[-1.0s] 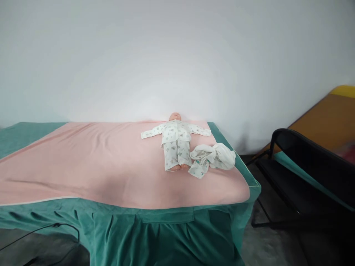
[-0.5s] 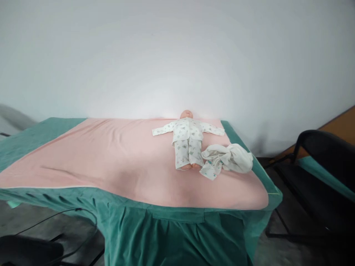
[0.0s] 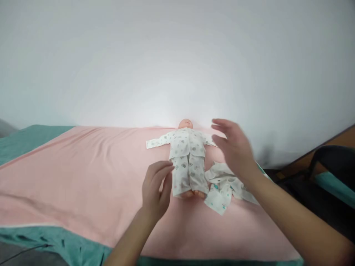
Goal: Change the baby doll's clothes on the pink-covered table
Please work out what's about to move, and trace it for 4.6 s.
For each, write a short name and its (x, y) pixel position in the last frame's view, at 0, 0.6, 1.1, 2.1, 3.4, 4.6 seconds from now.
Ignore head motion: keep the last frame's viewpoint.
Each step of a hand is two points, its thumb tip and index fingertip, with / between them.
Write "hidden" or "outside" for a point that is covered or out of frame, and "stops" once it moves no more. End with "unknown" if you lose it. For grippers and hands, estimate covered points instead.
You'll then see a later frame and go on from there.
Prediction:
baby doll: (187, 148) (187, 148) (187, 148) (187, 148) (190, 140) (185, 142)
white baby shirt with green and pink print: (187, 144) (188, 147) (188, 146) (169, 151) (166, 145) (170, 144)
right hand: (214, 134)/(215, 121) (189, 129)/(188, 129) (193, 126)/(191, 124) (202, 135)/(198, 129) (174, 130)/(173, 129) (211, 137)/(210, 131)

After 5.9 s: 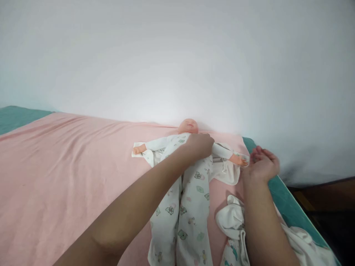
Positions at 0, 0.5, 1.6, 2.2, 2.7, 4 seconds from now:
baby doll: (187, 166) (187, 157) (187, 162) stops
white baby pants with green and pink print: (184, 211) (181, 197) (178, 220) (181, 221) (182, 216) hidden
left hand: (209, 147)/(209, 147) (185, 140)/(187, 138) (174, 157)/(167, 171) (171, 192)/(169, 179) (169, 203)/(163, 203) unknown
right hand: (256, 154)/(262, 150) (193, 155)/(199, 138) (195, 169)/(203, 183) (199, 194)/(202, 189) (207, 193)/(204, 190) unknown

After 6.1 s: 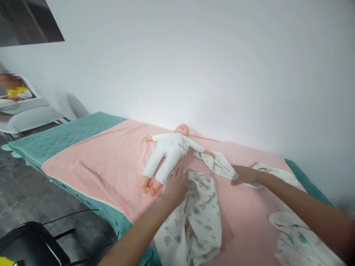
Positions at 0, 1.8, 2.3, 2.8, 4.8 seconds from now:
white baby shirt with green and pink print: (222, 166) outside outside stops
white baby pants with green and pink print: (194, 216) outside outside hidden hidden
white baby shirt with teal print: (305, 233) (305, 233) (305, 233) (306, 224) (253, 194)
left hand: (185, 186)/(188, 173) outside unknown

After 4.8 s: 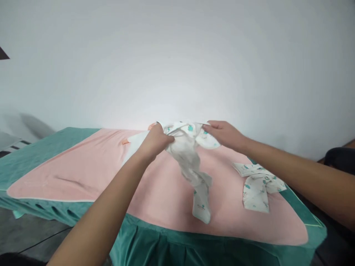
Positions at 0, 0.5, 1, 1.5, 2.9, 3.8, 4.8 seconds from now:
baby doll: (136, 144) (136, 144) (136, 144) (136, 144) (136, 144) (136, 144) (145, 143)
white baby shirt with teal print: (189, 151) (190, 162) (196, 167) (204, 168) (197, 162) (195, 165) (193, 166)
left hand: (169, 139)/(167, 132) (160, 135)/(163, 135) (186, 147)/(178, 152) (178, 152)/(175, 154) (190, 149)/(189, 141) (191, 150)/(188, 145) (139, 147)/(135, 142)
right hand: (202, 126)/(206, 134) (226, 145)/(230, 150) (200, 141)/(199, 144) (227, 153)/(230, 158) (204, 147)/(205, 140) (198, 150)/(198, 145) (165, 137)/(167, 134)

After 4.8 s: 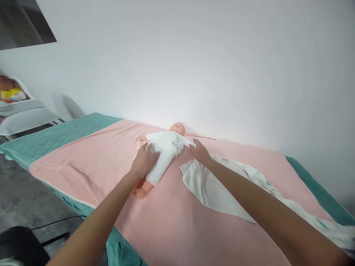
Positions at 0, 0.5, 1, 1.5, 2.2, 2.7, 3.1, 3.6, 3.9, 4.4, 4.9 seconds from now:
baby doll: (165, 146) (165, 146) (237, 165) (244, 187) (250, 193) (249, 190) (252, 187) (244, 185) (237, 182) (235, 183) (234, 181)
white baby shirt with teal print: (222, 188) (222, 188) (222, 188) (222, 188) (210, 186) (207, 186) (212, 182) (213, 184) (218, 177) (233, 177) (218, 176)
left hand: (158, 152)/(154, 144) (154, 143)/(161, 152) (241, 174)/(234, 162) (235, 182)/(227, 174) (199, 165)/(200, 166) (213, 172)/(212, 171) (201, 165)/(196, 160) (208, 156)/(206, 155) (233, 150)/(231, 151) (233, 180)/(232, 173) (195, 157)/(197, 159)
right hand: (191, 145)/(193, 140) (179, 124)/(184, 129) (244, 137)/(245, 138) (245, 159)/(243, 155) (214, 161)/(215, 158) (214, 162)/(214, 161) (275, 163)/(270, 162) (271, 171)/(265, 165) (259, 171)/(254, 164) stops

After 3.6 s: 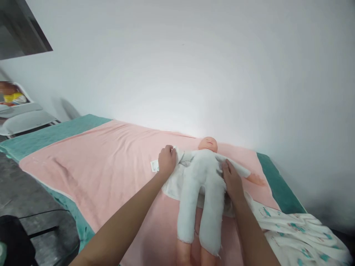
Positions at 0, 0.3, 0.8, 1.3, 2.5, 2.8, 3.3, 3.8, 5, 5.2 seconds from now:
baby doll: (204, 176) (197, 174) (197, 174) (197, 173) (195, 173) (193, 173) stops
white baby shirt with teal print: (177, 176) (181, 169) (185, 166) (185, 169) (204, 182) (210, 186) (215, 187) (218, 188) (213, 176) (207, 173)
left hand: (173, 150)/(174, 149) (194, 144)/(195, 145) (183, 169)/(186, 164) (165, 152)/(167, 153) (202, 161)/(204, 152) (181, 189)/(187, 179) (216, 166)/(221, 166) (222, 167)/(226, 163) unknown
right hand: (224, 162)/(226, 159) (213, 162)/(216, 157) stops

